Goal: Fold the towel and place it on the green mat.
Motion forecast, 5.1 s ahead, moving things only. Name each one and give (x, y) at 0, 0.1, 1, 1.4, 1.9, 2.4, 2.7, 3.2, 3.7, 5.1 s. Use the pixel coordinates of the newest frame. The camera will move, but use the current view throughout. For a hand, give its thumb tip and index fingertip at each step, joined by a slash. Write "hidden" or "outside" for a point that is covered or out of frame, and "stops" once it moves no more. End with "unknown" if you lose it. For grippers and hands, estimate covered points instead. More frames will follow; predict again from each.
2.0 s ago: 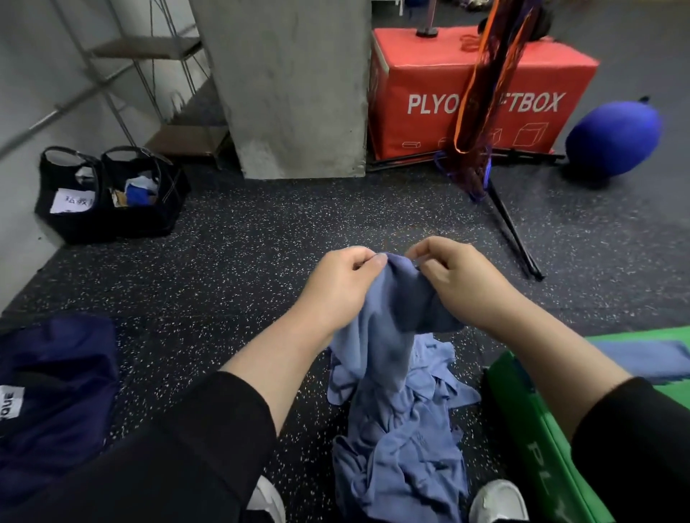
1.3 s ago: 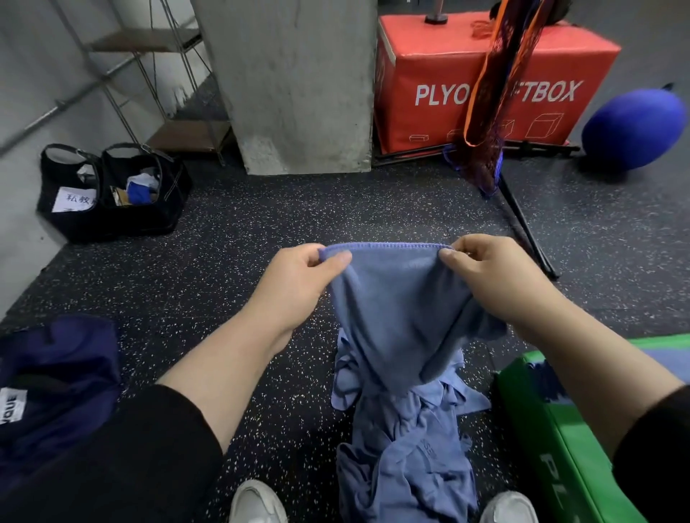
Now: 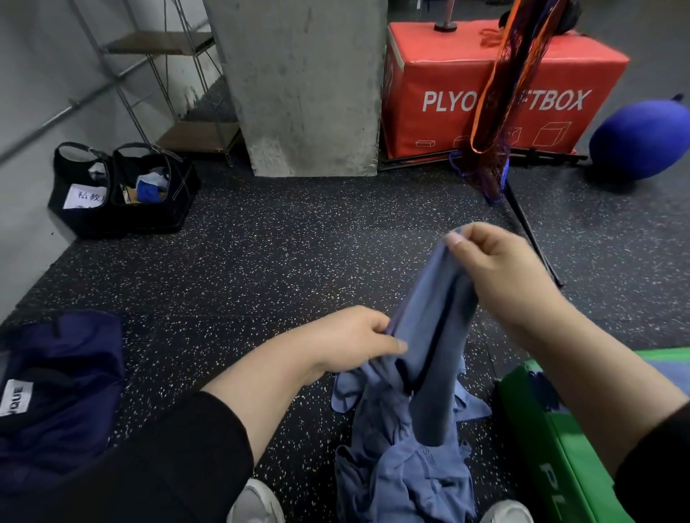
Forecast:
blue towel: (431, 334) (439, 328) (420, 329) (399, 348) (400, 357) (405, 329) (398, 349) (411, 344) (417, 347) (388, 353)
left hand: (405, 343)/(393, 356) (389, 330)/(379, 346) (380, 283)/(383, 297) (398, 290)/(392, 288) (404, 287)/(405, 305) (364, 286)/(376, 293) (388, 288)/(406, 295) (373, 296)/(389, 294) (409, 312)/(393, 318) (393, 290)/(377, 302)
right hand: (448, 234)/(454, 259) (486, 218)/(479, 233) (439, 259)/(441, 265) (416, 272)/(414, 282) (401, 299)/(397, 298) (439, 267)/(437, 264) (399, 291)/(395, 285) (432, 266)/(433, 282) (416, 265)/(430, 289) (395, 295)/(403, 305)

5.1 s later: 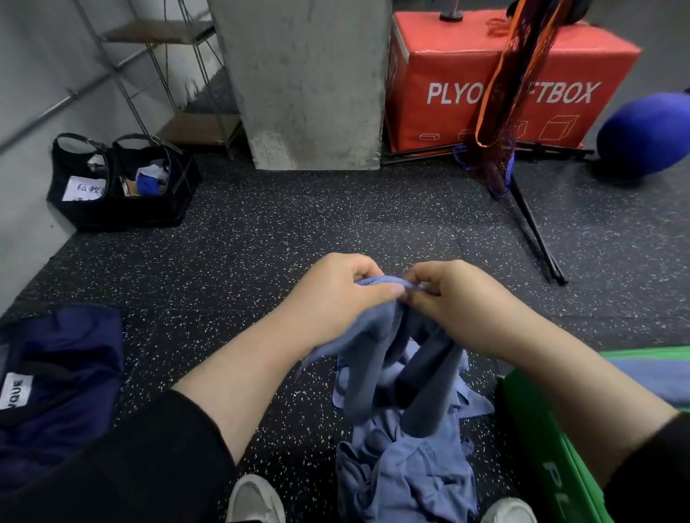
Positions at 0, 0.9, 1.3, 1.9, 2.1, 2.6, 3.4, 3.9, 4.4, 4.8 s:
blue towel: (394, 350) (374, 318) (383, 336) (411, 269) (392, 329) (397, 368) (364, 356) (376, 321) (390, 341) (386, 326)
left hand: (399, 285)/(382, 297) (371, 251)/(353, 289) (389, 264)/(383, 294) (417, 296)/(421, 306) (395, 279)/(394, 251) (413, 306)/(397, 305) (255, 324)/(269, 330) (343, 276)/(333, 303) (329, 302)/(320, 306) (288, 323)/(299, 323)
right hand: (401, 290)/(409, 301) (413, 272)/(408, 278) (412, 271)/(396, 275) (417, 273)/(408, 272) (417, 285)/(402, 285) (421, 284)/(423, 290) (457, 285)/(453, 289) (455, 274)/(448, 280) (475, 270)/(468, 277) (481, 269)/(474, 276)

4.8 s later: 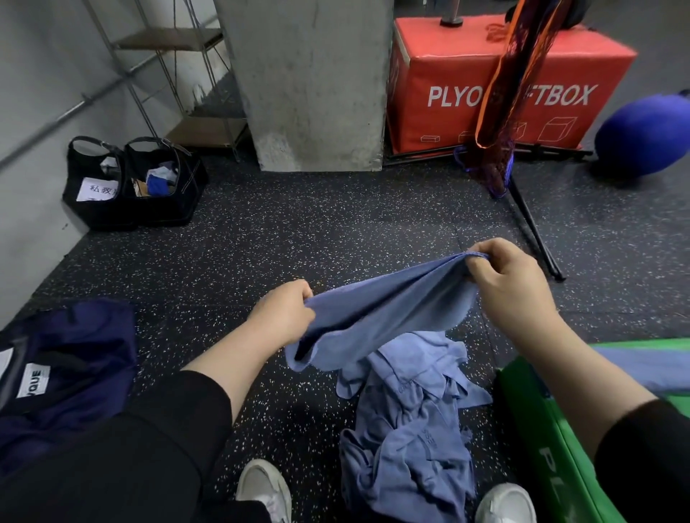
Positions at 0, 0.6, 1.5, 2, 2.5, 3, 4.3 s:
blue towel: (386, 311) (396, 319) (392, 296) (392, 299) (351, 326) (394, 326) (401, 290)
left hand: (295, 309)/(305, 309) (290, 299)/(304, 295) (287, 245)/(294, 253) (287, 235)/(299, 245) (398, 243)/(403, 252) (394, 281)/(384, 295) (305, 229)/(304, 262)
right hand: (473, 257)/(467, 263) (499, 270)/(493, 274) (506, 265)/(504, 270) (506, 270)/(505, 278) (410, 283)/(408, 239) (394, 264)/(393, 268) (498, 237)/(489, 258)

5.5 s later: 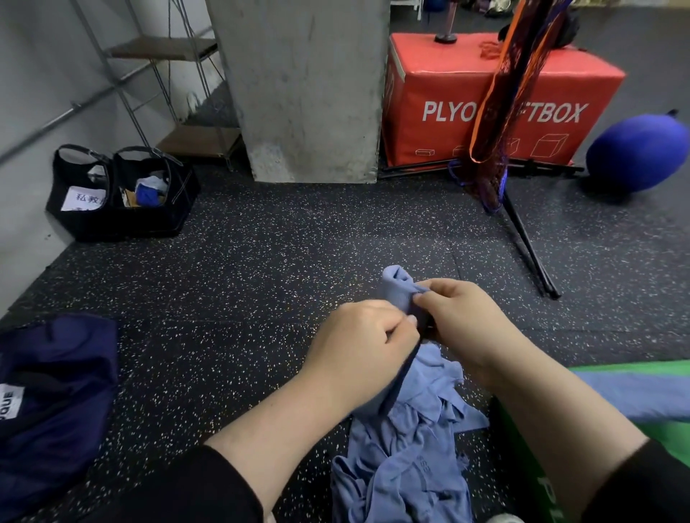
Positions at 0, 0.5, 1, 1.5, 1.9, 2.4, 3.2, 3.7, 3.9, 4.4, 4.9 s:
blue towel: (401, 324) (391, 364) (378, 345) (372, 349) (388, 284) (381, 347) (415, 354) (431, 334) (439, 332) (678, 378) (681, 472)
left hand: (406, 314)/(378, 348) (390, 318)/(368, 318) (358, 303)/(341, 316) (368, 289)/(365, 303) (401, 314)/(416, 273) (397, 316)/(394, 305) (385, 394)/(386, 365) (343, 383)/(333, 386) (341, 369)/(326, 376) (552, 376)/(547, 378) (582, 460)/(584, 453)
right hand: (414, 299)/(403, 309) (412, 306)/(398, 303) (394, 302)/(415, 317) (384, 308)/(410, 329) (399, 272)/(394, 298) (400, 280)/(394, 283) (509, 248)/(497, 248) (536, 264)/(526, 264) (551, 270)/(543, 272) outside outside

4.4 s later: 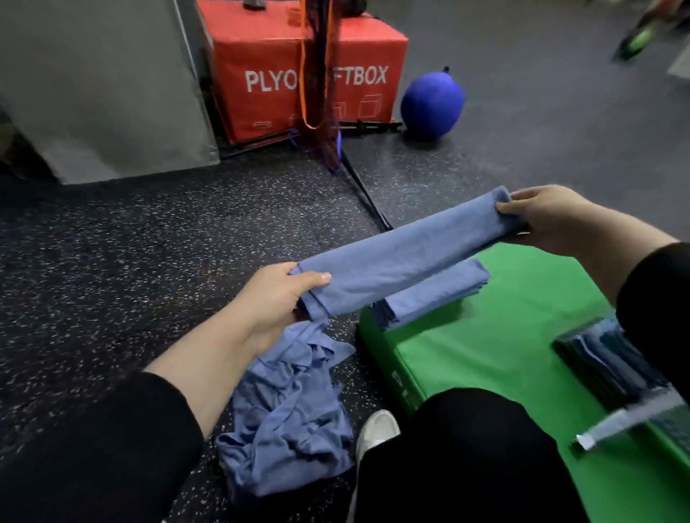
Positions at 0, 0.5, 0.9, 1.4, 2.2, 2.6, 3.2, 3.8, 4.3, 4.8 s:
blue towel: (404, 256) (459, 324) (455, 327) (451, 328) (408, 341) (380, 350) stops
blue towel: (293, 347) (293, 347) (293, 347) (293, 347) (293, 347) (267, 328) (250, 324) (263, 332) (260, 317) (236, 323)
left hand: (328, 283)/(325, 285) (399, 344)/(397, 339) (397, 343)/(397, 347) (425, 370)/(423, 358) (188, 317)/(185, 316) (210, 345)/(212, 342) (208, 333)/(202, 335) (221, 294)/(222, 281) (191, 270)/(192, 299) (169, 265)/(151, 264)
right hand: (495, 208)/(492, 207) (521, 300)/(520, 300) (504, 299)/(517, 295) (461, 333)/(469, 328) (248, 323)/(250, 313) (275, 365)/(264, 359) (257, 318)/(256, 319) (186, 227)/(168, 230) (227, 250)/(223, 242) (217, 238)/(229, 243)

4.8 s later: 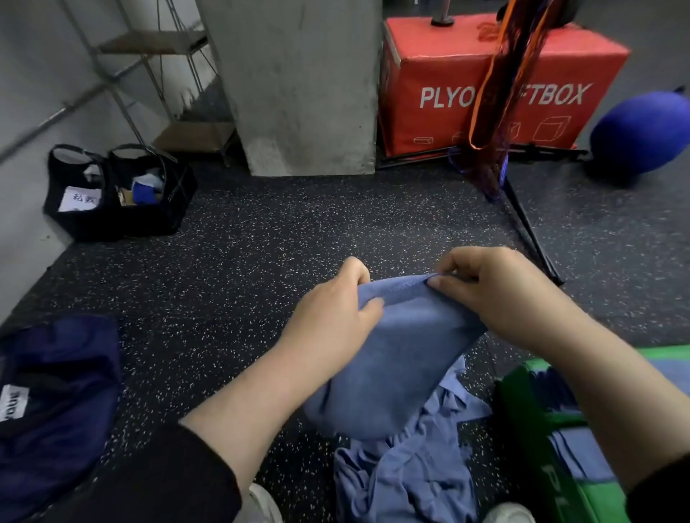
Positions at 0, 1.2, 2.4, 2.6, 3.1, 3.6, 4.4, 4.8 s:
blue towel: (394, 356) (392, 332) (395, 336) (407, 346) (385, 359) (405, 355) (386, 335) (380, 345)
left hand: (376, 296)/(362, 292) (317, 293)/(324, 297) (381, 292)/(383, 298) (374, 298)/(376, 290) (392, 310)/(387, 311) (384, 305)/(373, 314) (375, 268)/(374, 294) (368, 281)/(359, 307)
right hand: (429, 279)/(442, 288) (427, 253)/(437, 273) (391, 305)/(376, 268) (407, 271)/(414, 278) (394, 310)/(394, 309) (383, 311)/(387, 309) (388, 283)/(380, 275) (385, 285)/(380, 285)

